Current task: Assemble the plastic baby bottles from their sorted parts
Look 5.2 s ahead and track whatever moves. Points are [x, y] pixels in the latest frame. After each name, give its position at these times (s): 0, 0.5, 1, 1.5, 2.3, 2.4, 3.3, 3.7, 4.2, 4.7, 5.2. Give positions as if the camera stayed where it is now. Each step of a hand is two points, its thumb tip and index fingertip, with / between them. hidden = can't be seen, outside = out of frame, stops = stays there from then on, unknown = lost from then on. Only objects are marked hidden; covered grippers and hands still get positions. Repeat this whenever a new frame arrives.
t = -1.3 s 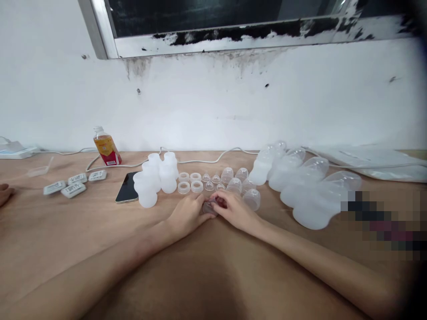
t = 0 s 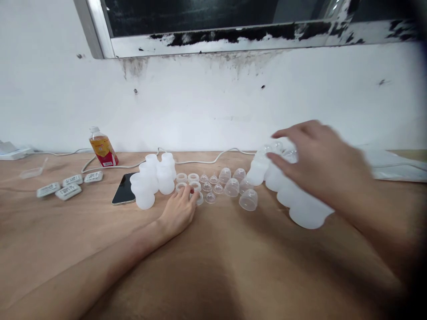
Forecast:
frosted bottle body: [309, 211] [307, 218] [186, 211] [188, 199] [197, 211] [198, 213] [195, 208] [194, 210] stops
clear dome cap: [337, 183] [334, 182] [219, 205] [233, 193] [255, 197] stops
translucent screw ring: hidden hidden hidden [201, 193] [209, 208] [210, 210] [209, 204] [209, 207] [211, 209] stops
clear bottle nipple: hidden hidden hidden [210, 189] hidden hidden [219, 201] hidden hidden hidden [223, 206]
left hand: [195, 202]/[198, 198] [199, 203]/[202, 193] [219, 214]/[214, 199] [215, 206]/[201, 182] [220, 228]/[211, 193] [221, 236]/[212, 197] [211, 225]/[200, 199] [210, 230]/[203, 200] [210, 231]/[203, 204] stops
right hand: [273, 155]/[276, 141] [305, 193]/[323, 191] [214, 206]/[208, 195] [232, 198]/[232, 184] [210, 202]/[206, 198] [206, 209]/[205, 203] [212, 201]/[216, 205] [215, 207]/[218, 214] [210, 209]/[209, 207] [215, 218]/[204, 211] [216, 213]/[211, 205]

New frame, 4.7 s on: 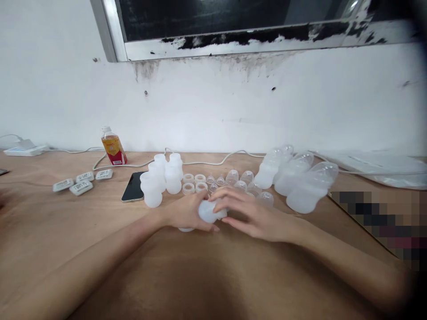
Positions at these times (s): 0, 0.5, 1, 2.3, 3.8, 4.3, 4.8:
frosted bottle body: [202, 212] [204, 212] [197, 217] [169, 192] stops
frosted bottle body: [304, 196] [304, 196] [304, 196] [304, 196] [304, 196] [244, 207] [205, 223]
clear dome cap: [326, 173] [326, 173] [326, 173] [326, 173] hidden [289, 183] [234, 210]
translucent screw ring: [220, 210] [222, 210] [227, 197] [216, 224] [190, 199] [188, 198] [186, 198]
clear bottle nipple: hidden [232, 207] [241, 198] [219, 217] [231, 201] stops
left hand: [218, 231]/[211, 204] [218, 231]/[210, 206] [219, 229]/[210, 204] [204, 221]/[203, 197] [186, 204]/[197, 197] [239, 219]/[229, 185] [238, 227]/[228, 203]
right hand: [224, 219]/[213, 212] [226, 214]/[220, 206] [234, 206]/[224, 196] [219, 217]/[218, 220] [280, 163]/[295, 157] [263, 189]/[269, 184] [231, 211]/[230, 202]

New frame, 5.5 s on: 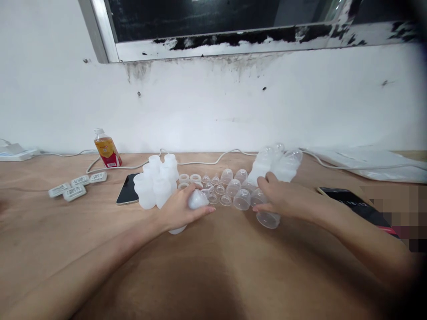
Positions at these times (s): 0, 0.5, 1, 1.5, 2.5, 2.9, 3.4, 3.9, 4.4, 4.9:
frosted bottle body: [187, 212] [199, 210] [197, 204] [196, 206] [141, 210] [144, 204] stops
translucent screw ring: [204, 197] [214, 203] [209, 198] [212, 201] [215, 224] [212, 222] [212, 214] [204, 210] [202, 209] hidden
clear bottle nipple: [211, 192] [224, 200] [223, 198] [223, 197] [218, 219] [215, 217] [216, 210] stops
left hand: [213, 208]/[204, 190] [219, 225]/[208, 199] [211, 215]/[202, 197] [210, 218]/[201, 199] [148, 212]/[137, 198] [151, 207]/[137, 190] [215, 223]/[214, 210] [203, 217]/[203, 214] [202, 215]/[203, 207] [207, 215]/[211, 207]
right hand: [255, 204]/[259, 192] [211, 203]/[214, 203] [221, 230]/[212, 229] [221, 200]/[218, 201] [222, 217]/[218, 220] [218, 217]/[212, 214] [213, 213]/[209, 212] [218, 211]/[218, 211] [228, 184]/[229, 176] [261, 157]/[266, 146]

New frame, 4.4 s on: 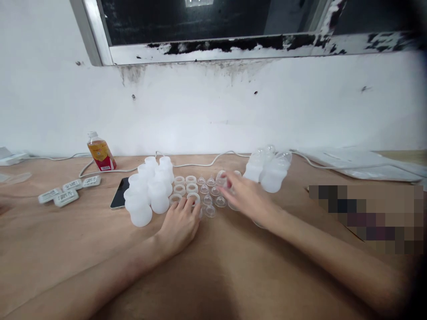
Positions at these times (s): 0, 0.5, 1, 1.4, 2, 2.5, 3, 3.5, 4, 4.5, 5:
frosted bottle body: [254, 170] [251, 175] [226, 169] [187, 214] [193, 223] [183, 247] [180, 252] [198, 227] [194, 228] [192, 216] [195, 221]
clear dome cap: [261, 155] [266, 158] [273, 162] [224, 211] [226, 214] [230, 216] [241, 218] [241, 216] [241, 215] stops
translucent screw ring: hidden hidden hidden [210, 213] [212, 217] [213, 222] [207, 229] [214, 220] [212, 222] [207, 209] [210, 214]
clear bottle nipple: hidden hidden hidden hidden hidden hidden [218, 225] [225, 217] [223, 220] [218, 206] [222, 210]
left hand: [197, 217]/[199, 209] [202, 217]/[206, 209] [215, 215]/[212, 186] [216, 227]/[210, 208] [232, 236]/[214, 217] [230, 238]/[222, 240] [220, 239]/[211, 244] [210, 236]/[206, 214] [204, 232]/[204, 215] [202, 222]/[199, 204] [203, 226]/[202, 206]
right hand: [222, 186]/[223, 178] [253, 158]/[258, 148] [250, 169]/[254, 152] [213, 218]/[213, 207] [224, 226]/[213, 208] [233, 230]/[217, 212] [241, 223]/[237, 211] [220, 230]/[212, 210] [214, 231]/[207, 219] [222, 213]/[216, 203] [217, 213]/[213, 209]

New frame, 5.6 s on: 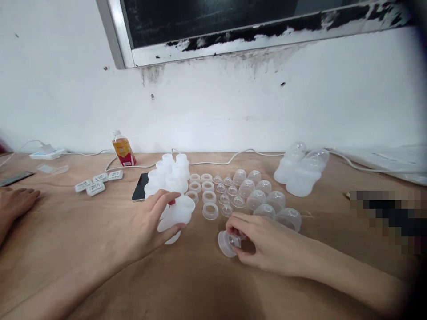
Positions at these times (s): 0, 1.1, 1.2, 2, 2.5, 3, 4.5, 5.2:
frosted bottle body: [175, 219] [175, 209] [175, 200] stops
frosted bottle body: [302, 181] [302, 181] [302, 181] [302, 181] [302, 181] [302, 181] [204, 221] [200, 229]
clear dome cap: [319, 159] [319, 159] [319, 159] [319, 159] [319, 159] [319, 159] [313, 187] hidden
translucent screw ring: [226, 244] [222, 246] [222, 245] [223, 242] [195, 213] hidden hidden [194, 208]
clear bottle nipple: [234, 240] [225, 240] [226, 240] [229, 235] [243, 215] stops
translucent screw ring: hidden hidden hidden hidden hidden hidden [226, 216] [218, 225]
clear bottle nipple: hidden hidden hidden hidden hidden hidden [238, 214] [230, 220]
left hand: [181, 219]/[182, 196] [181, 214]/[176, 190] [181, 212]/[177, 189] [235, 258]/[229, 224] [198, 229]/[207, 224] [200, 206]/[205, 205] [237, 227]/[221, 224] [220, 234]/[208, 221]
right hand: [240, 243]/[236, 241] [228, 248]/[222, 242] [229, 248]/[223, 242] [228, 233]/[221, 232] [246, 217]/[244, 212] [252, 184]/[253, 176] [288, 198]/[289, 180] [274, 229]/[273, 196]

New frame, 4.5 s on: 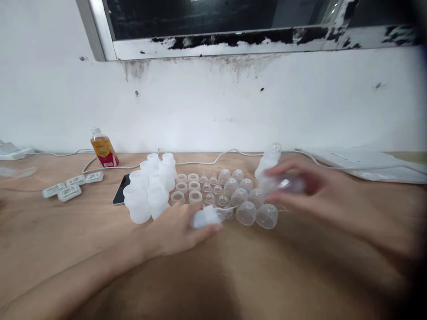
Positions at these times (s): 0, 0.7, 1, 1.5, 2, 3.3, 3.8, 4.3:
frosted bottle body: [190, 222] [186, 231] [187, 227] [199, 216] [199, 214] [140, 213] stops
translucent screw ring: [211, 216] [204, 225] [203, 221] [217, 211] [217, 209] [215, 253] [201, 243] [202, 228]
clear bottle nipple: [222, 213] [215, 220] [213, 217] [229, 210] [227, 209] [219, 247] [205, 236] [221, 226]
left hand: [221, 227]/[206, 224] [205, 235]/[193, 222] [208, 235]/[196, 219] [225, 228]/[208, 204] [222, 232]/[205, 202] [147, 215]/[139, 197] [210, 259]/[207, 235] [201, 235]/[206, 226]
right hand: [266, 196]/[267, 178] [255, 225]/[254, 194] [243, 216]/[243, 189] [211, 214]/[215, 216] [229, 207]/[220, 196] [221, 252]/[220, 248] [210, 240]/[205, 240] [223, 228]/[217, 222]

